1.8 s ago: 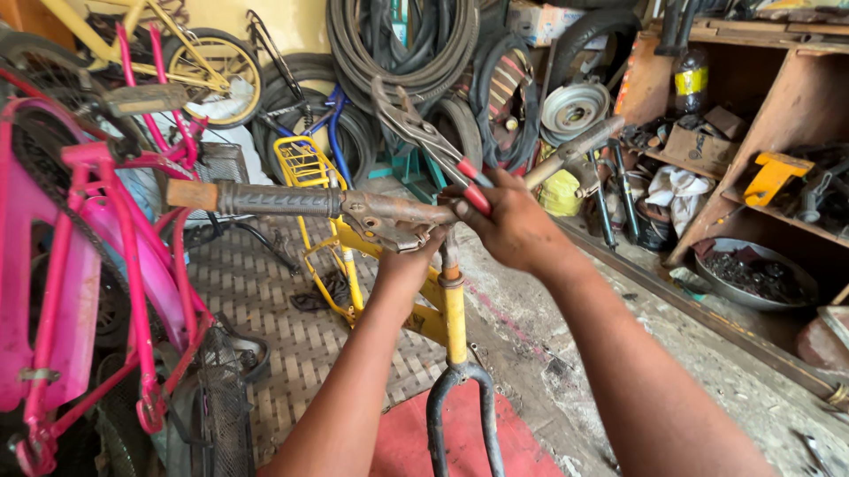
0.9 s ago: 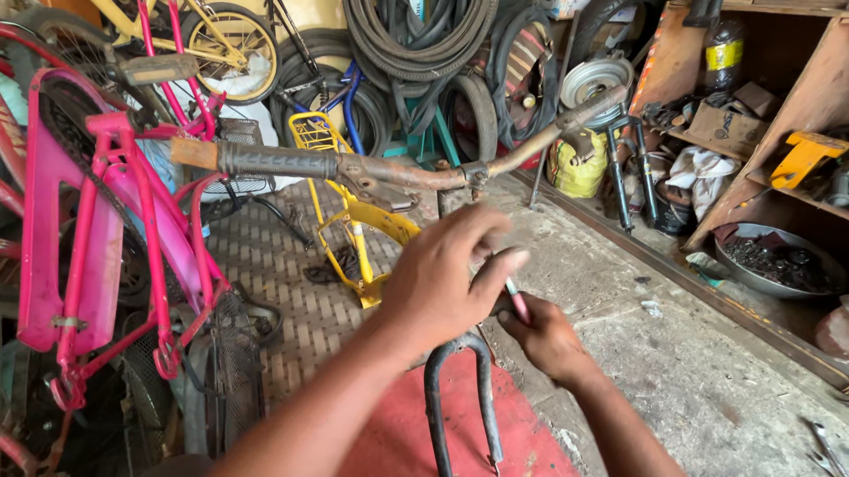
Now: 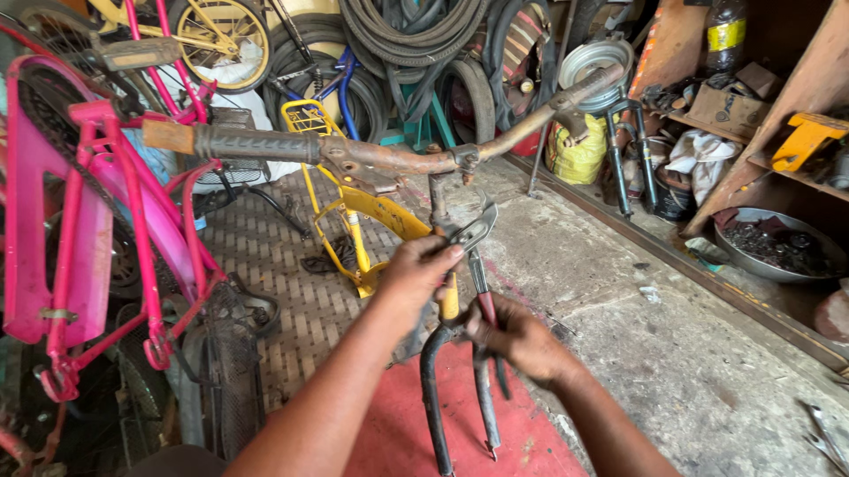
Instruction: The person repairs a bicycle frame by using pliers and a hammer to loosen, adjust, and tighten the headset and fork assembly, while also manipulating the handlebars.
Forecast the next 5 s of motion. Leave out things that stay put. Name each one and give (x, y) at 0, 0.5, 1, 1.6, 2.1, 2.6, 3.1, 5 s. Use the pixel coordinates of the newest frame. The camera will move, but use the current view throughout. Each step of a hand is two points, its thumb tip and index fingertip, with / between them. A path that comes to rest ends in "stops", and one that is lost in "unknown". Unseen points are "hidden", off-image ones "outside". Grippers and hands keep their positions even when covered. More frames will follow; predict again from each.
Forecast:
red-handled pliers: (475, 272) (496, 259) (467, 266) (456, 260) (451, 259) (451, 253) (465, 243) (620, 413)
yellow bicycle frame with handlebar and fork: (414, 235) (414, 235) (417, 255) (415, 257) (413, 264) (407, 262) (417, 249) (485, 257)
left hand: (462, 253)/(461, 261) (492, 156)/(492, 125) (437, 178)/(449, 168) (435, 183)/(449, 172) (435, 183)/(450, 172) (442, 195)/(455, 179) (473, 209)/(454, 156) (625, 178)/(594, 149)
right hand: (467, 325)/(470, 326) (532, 313)/(521, 296) (514, 303)/(502, 268) (501, 291)/(502, 269) (489, 283)/(493, 256) (506, 272)/(499, 254) (507, 263)/(508, 242) (624, 447)/(627, 439)

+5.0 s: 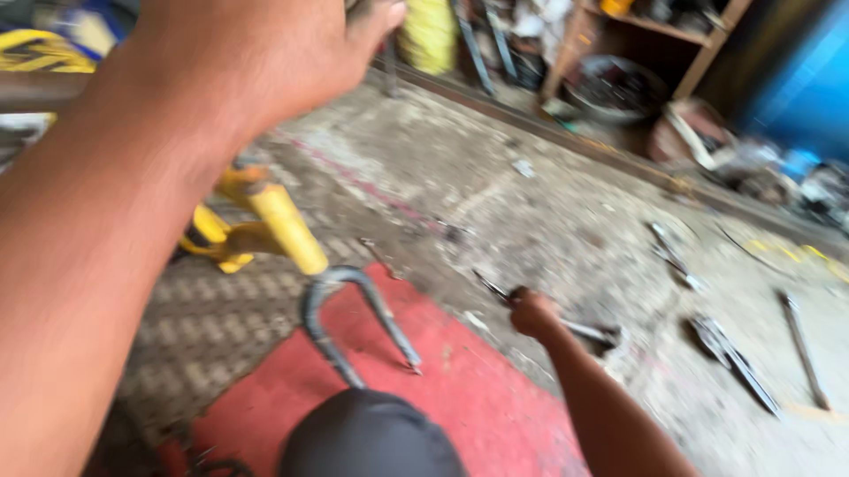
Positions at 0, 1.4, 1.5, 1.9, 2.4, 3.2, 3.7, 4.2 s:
red-handled pliers: (501, 293) (480, 313) stops
steel claw hammer: (590, 334) (568, 292) (543, 250) (384, 204) (337, 212) (326, 222) (334, 218) (324, 184)
yellow bicycle frame with handlebar and fork: (259, 205) (252, 170) (252, 170) (244, 193) (244, 200) stops
left hand: (395, 51)/(353, 19) (372, 160)/(357, 153) (309, 134)/(293, 138) (284, 58)/(234, 28) (266, 68)/(235, 71) stops
right hand: (517, 314)/(519, 306) (554, 278)/(575, 277) (525, 256)/(550, 249) (383, 211)/(391, 185) (336, 219)/(344, 181) (324, 235)/(323, 206) (331, 213)/(330, 179) (336, 182)/(330, 158)

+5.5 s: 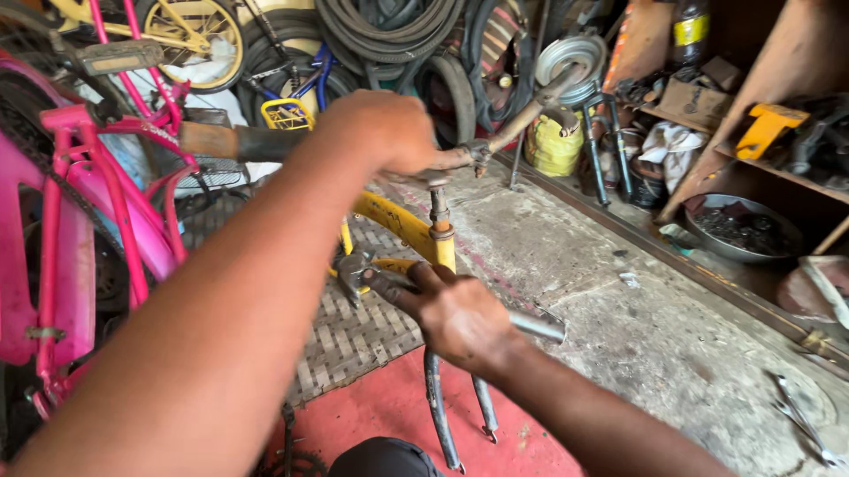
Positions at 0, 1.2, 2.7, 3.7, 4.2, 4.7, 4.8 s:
steel claw hammer: (431, 294) (518, 308) (519, 283) hidden hidden hidden hidden
yellow bicycle frame with handlebar and fork: (422, 238) (444, 243) (451, 239) (487, 297) (371, 203) (378, 205) (372, 195)
left hand: (439, 159)/(410, 148) (479, 144)/(476, 138) (472, 151)/(462, 142) (589, 128)/(559, 106) (600, 125)/(576, 105) (601, 127)/(584, 105) (602, 127)/(586, 106)
right hand: (435, 309)/(383, 279) (470, 298)/(451, 275) (517, 265)/(522, 244) (410, 314)/(413, 286) (425, 306)/(441, 273) (438, 291)/(452, 268) (448, 284)/(458, 266)

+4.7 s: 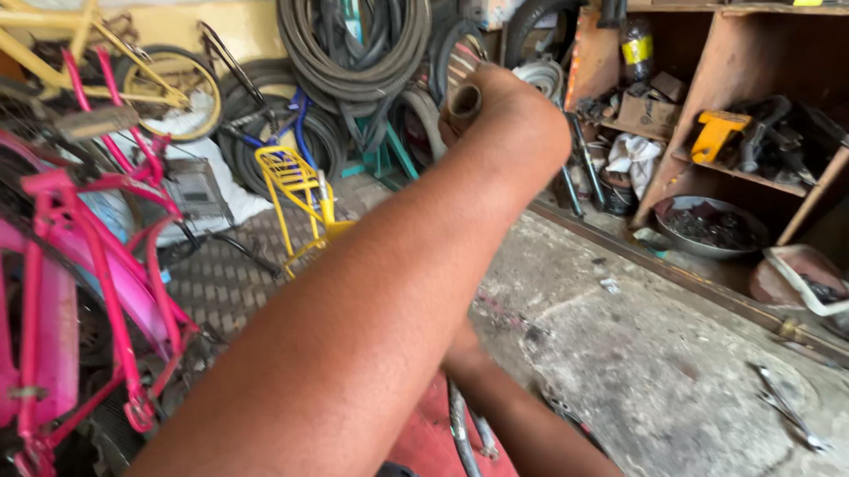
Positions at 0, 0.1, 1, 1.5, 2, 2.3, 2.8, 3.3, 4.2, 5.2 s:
steel claw hammer: hidden hidden (499, 293) (476, 283) hidden hidden hidden (495, 267) (504, 295) (454, 290)
yellow bicycle frame with handlebar and fork: (332, 229) (325, 220) (470, 262) (454, 234) (386, 223) (384, 223) (388, 225) (388, 225) (441, 247) (395, 283)
left hand: (530, 140)/(515, 121) (531, 140)/(517, 121) (504, 137)/(503, 122) (561, 63)/(566, 69) (699, 37)/(682, 33) (695, 36)/(682, 34) (693, 38)/(682, 39) (673, 40)/(663, 40) (357, 96)/(379, 82) (431, 205)/(399, 195)
right hand: (407, 307)/(421, 283) (415, 298)/(425, 280) (486, 282)/(492, 282) (467, 296)/(468, 264) (424, 301)/(431, 272) (422, 305)/(432, 278) (445, 307)/(447, 296) (503, 286)/(503, 263) (493, 279)/(497, 261) (447, 293)/(446, 282)

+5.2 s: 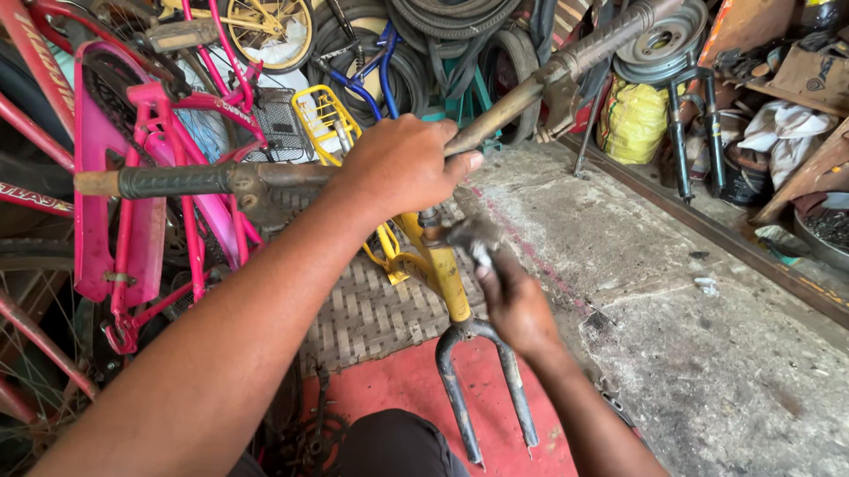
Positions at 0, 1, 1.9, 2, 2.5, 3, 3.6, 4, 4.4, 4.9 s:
red-handled pliers: (616, 405) (616, 405) (616, 405) (616, 405) (616, 405) (616, 405) (616, 405) (616, 405) (615, 411) (604, 386)
steel claw hammer: (486, 265) (535, 258) (686, 445) (705, 435) (629, 377) stops
yellow bicycle frame with handlebar and fork: (427, 245) (435, 238) (452, 240) (453, 241) (460, 244) (438, 258) (480, 237) (503, 232) (513, 232) (499, 249)
left hand: (480, 161)/(446, 145) (495, 156)/(461, 144) (513, 150)/(481, 143) (513, 148)/(482, 143) (514, 140)/(497, 127) (455, 162)/(456, 122) (506, 139)/(502, 87) (560, 151)/(534, 125) (569, 158)/(542, 130) (526, 172)/(548, 99)
right hand: (491, 265)/(492, 252) (533, 234)/(513, 236) (678, 414)/(686, 413) (689, 395)/(697, 394) (632, 260)/(642, 239) (454, 247)/(476, 214) (506, 254)/(519, 235) (627, 368)/(648, 361) (607, 441)/(622, 437) (599, 402)/(601, 415)

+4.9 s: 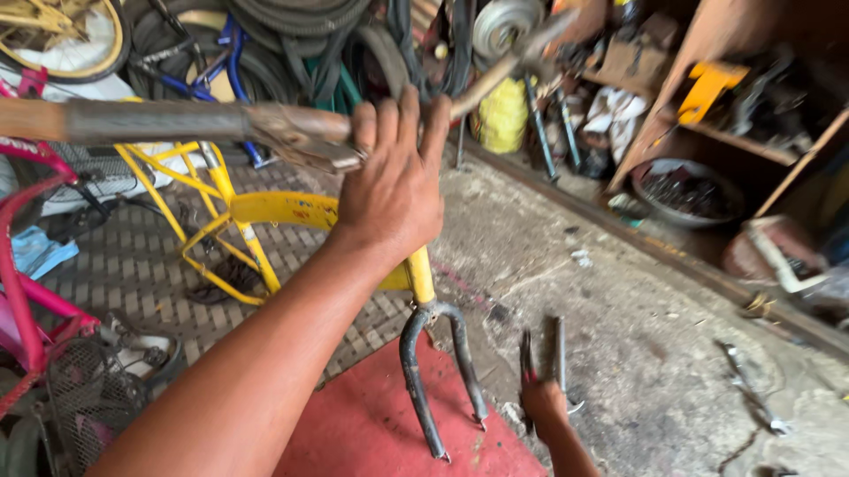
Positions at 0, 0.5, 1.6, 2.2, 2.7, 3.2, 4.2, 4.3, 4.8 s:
red-handled pliers: (529, 374) (559, 193) (457, 251) (457, 266) (413, 273) (407, 263) (412, 235) stops
yellow bicycle frame with handlebar and fork: (405, 262) (371, 246) (362, 220) (362, 220) (362, 220) (362, 220) (381, 207) stops
left hand: (420, 172)/(431, 86) (408, 186)/(425, 98) (435, 233)/(446, 247) (444, 248)/(448, 257) (320, 192)/(339, 197) unknown
right hand: (522, 382)/(526, 393) (545, 244)/(549, 233) (463, 308)/(469, 297) (486, 335)/(496, 326) (419, 310)/(410, 289) (409, 284)/(395, 248) (409, 256)/(397, 226) (407, 256)/(397, 228) (409, 245)/(399, 233)

